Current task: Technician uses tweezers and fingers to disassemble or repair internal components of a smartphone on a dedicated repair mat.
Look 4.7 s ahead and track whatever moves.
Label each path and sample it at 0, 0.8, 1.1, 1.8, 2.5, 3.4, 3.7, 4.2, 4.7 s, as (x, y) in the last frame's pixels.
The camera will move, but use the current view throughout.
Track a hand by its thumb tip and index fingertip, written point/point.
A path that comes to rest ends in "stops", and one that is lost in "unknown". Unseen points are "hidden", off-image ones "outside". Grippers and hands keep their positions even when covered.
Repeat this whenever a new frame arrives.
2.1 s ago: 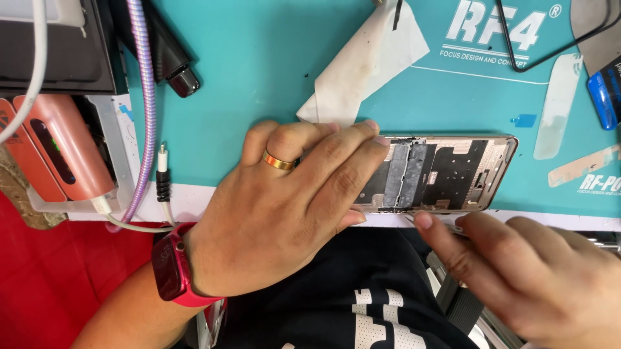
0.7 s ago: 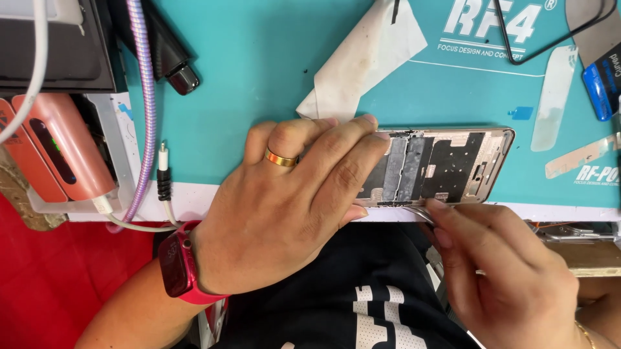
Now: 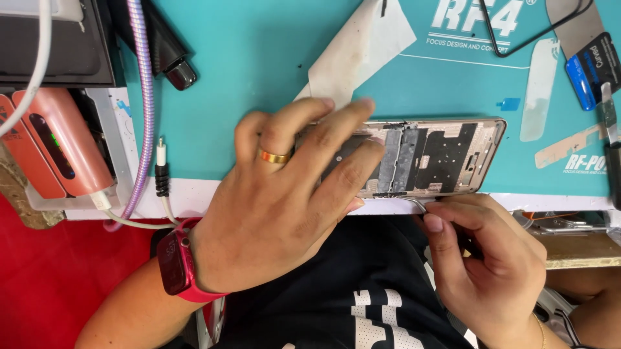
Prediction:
curved metal tweezers: (423, 208) (442, 210) (444, 210) (453, 213) (437, 206) (418, 209) (438, 207) (432, 212) (432, 213)
opened rose-gold smartphone frame: (399, 158) (409, 163) (406, 158) (412, 160) (393, 152) (386, 149) (386, 149) (378, 143) (377, 144)
left hand: (358, 165)/(375, 143) (421, 181)/(406, 222) (404, 183)/(402, 210) (393, 189)/(404, 206) (348, 196)/(342, 136) (316, 178)/(336, 111) (324, 191)/(334, 114) (306, 166)/(332, 114) (311, 166)/(332, 117)
right hand: (434, 212)/(431, 214) (455, 212)/(447, 218) (458, 213)/(452, 219) (467, 218)/(464, 215) (428, 218)/(411, 202) (418, 212)/(412, 204) (433, 218)/(413, 191) (452, 212)/(406, 193) (451, 207)/(404, 192)

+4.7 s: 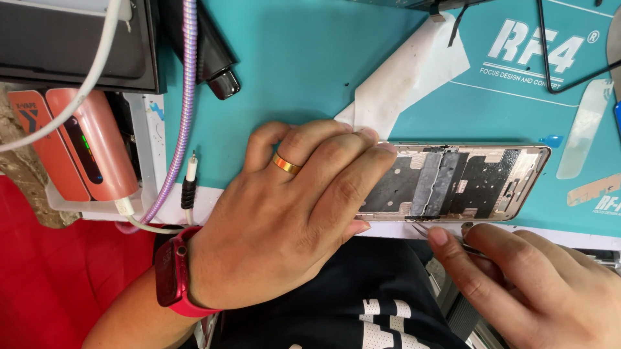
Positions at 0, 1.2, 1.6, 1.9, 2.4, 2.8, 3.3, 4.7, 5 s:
curved metal tweezers: (466, 248) (475, 243) (469, 242) (468, 244) (463, 255) (475, 252) (467, 255) (555, 216) (556, 214)
left hand: (353, 193)/(387, 149) (364, 189)/(386, 152) (365, 189)/(386, 152) (363, 186)/(384, 151) (359, 186)/(381, 154) (368, 190)/(381, 153) (362, 183)/(380, 153) (435, 228)/(436, 240) (452, 236)/(432, 260)
right hand: (486, 244)/(438, 223) (443, 239)/(444, 232) (446, 247)/(441, 232) (466, 258)/(440, 230) (475, 250)/(440, 226) (478, 252)/(450, 230) (491, 242)/(439, 225) (536, 208)/(571, 203) (539, 209)/(572, 203)

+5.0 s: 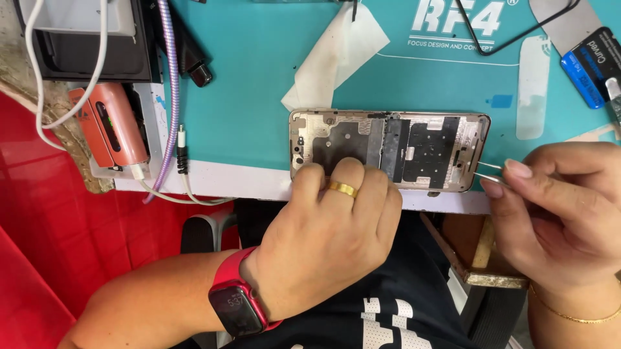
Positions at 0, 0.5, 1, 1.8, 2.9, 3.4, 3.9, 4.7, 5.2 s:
curved metal tweezers: (508, 177) (514, 176) (423, 205) (394, 201) (401, 199) (419, 199) (426, 208) (402, 199) (414, 204)
opened rose-gold smartphone frame: (388, 150) (388, 150) (388, 150) (384, 152) (382, 146) (382, 148) (380, 147) (378, 146) (373, 144)
left hand: (371, 185)/(367, 213) (356, 166)/(361, 194) (328, 193)/(313, 132) (311, 177)/(307, 110) (314, 175)/(305, 110) (318, 183)/(302, 113) (321, 191)/(305, 112) (321, 192)/(305, 112) (322, 176)/(305, 117)
right hand: (496, 176)/(517, 163) (495, 176)/(524, 161) (417, 214)/(394, 200) (401, 218)/(370, 193) (409, 207)/(378, 188) (405, 210)/(392, 189) (417, 224)/(398, 197) (409, 207)/(379, 188) (427, 203)/(389, 185)

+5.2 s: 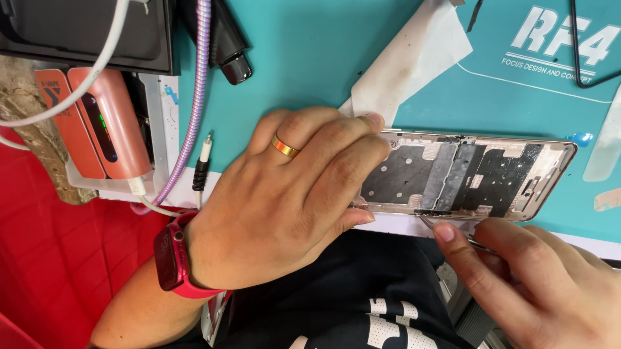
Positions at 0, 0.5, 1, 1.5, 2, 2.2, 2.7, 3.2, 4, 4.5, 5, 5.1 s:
curved metal tweezers: (474, 242) (473, 236) (471, 238) (471, 237) (466, 238) (475, 238) (495, 238) (546, 222) (543, 216) (529, 217) (518, 239) (505, 243)
opened rose-gold smartphone frame: (444, 176) (446, 175) (445, 175) (446, 175) (445, 175) (446, 175) (449, 174) (458, 176) stops
left hand: (383, 210)/(380, 143) (384, 206)/(381, 139) (386, 201)/(381, 140) (385, 201)/(381, 142) (382, 197)/(381, 141) (388, 205)/(378, 143) (389, 201)/(380, 157) (449, 248)/(464, 245) (448, 222)/(460, 230) (458, 232)/(469, 252) outside/(435, 338) (420, 298)/(426, 286)
right hand: (485, 241)/(446, 218) (467, 253)/(447, 224) (471, 246)/(445, 222) (469, 251)/(444, 221) (462, 251)/(441, 222) (466, 250)/(448, 223) (461, 244)/(464, 222) (524, 231)/(559, 203) (525, 223)/(560, 202) (520, 224)/(544, 200) (491, 240)/(491, 229) (478, 248)/(474, 228)

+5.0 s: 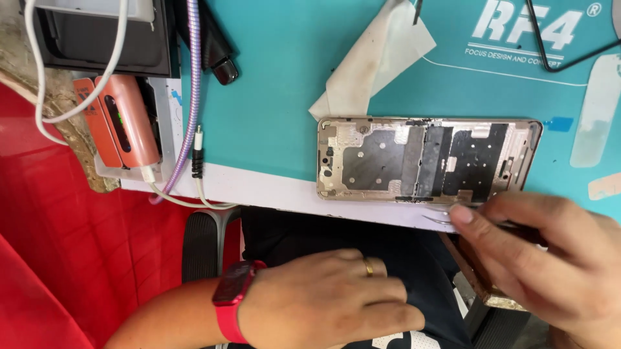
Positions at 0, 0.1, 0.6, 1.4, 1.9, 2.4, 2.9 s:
curved metal tweezers: (490, 223) (476, 227) (459, 223) (455, 221) (453, 220) (451, 218) (448, 222)
opened rose-gold smartphone frame: (425, 161) (425, 161) (415, 160) (417, 164) (414, 160) (412, 160) (408, 164)
left hand: (386, 346)/(408, 319) (371, 266)/(382, 257) (361, 188)/(354, 131) (368, 191)/(352, 133) (351, 170)/(352, 134) (345, 160)/(354, 136) (345, 158)/(355, 141)
right hand: (466, 226)/(463, 214) (453, 234)/(445, 212) (450, 238)/(431, 208) (448, 235)/(428, 207) (448, 230)/(427, 207) (451, 231)/(428, 207) (449, 254)/(422, 209)

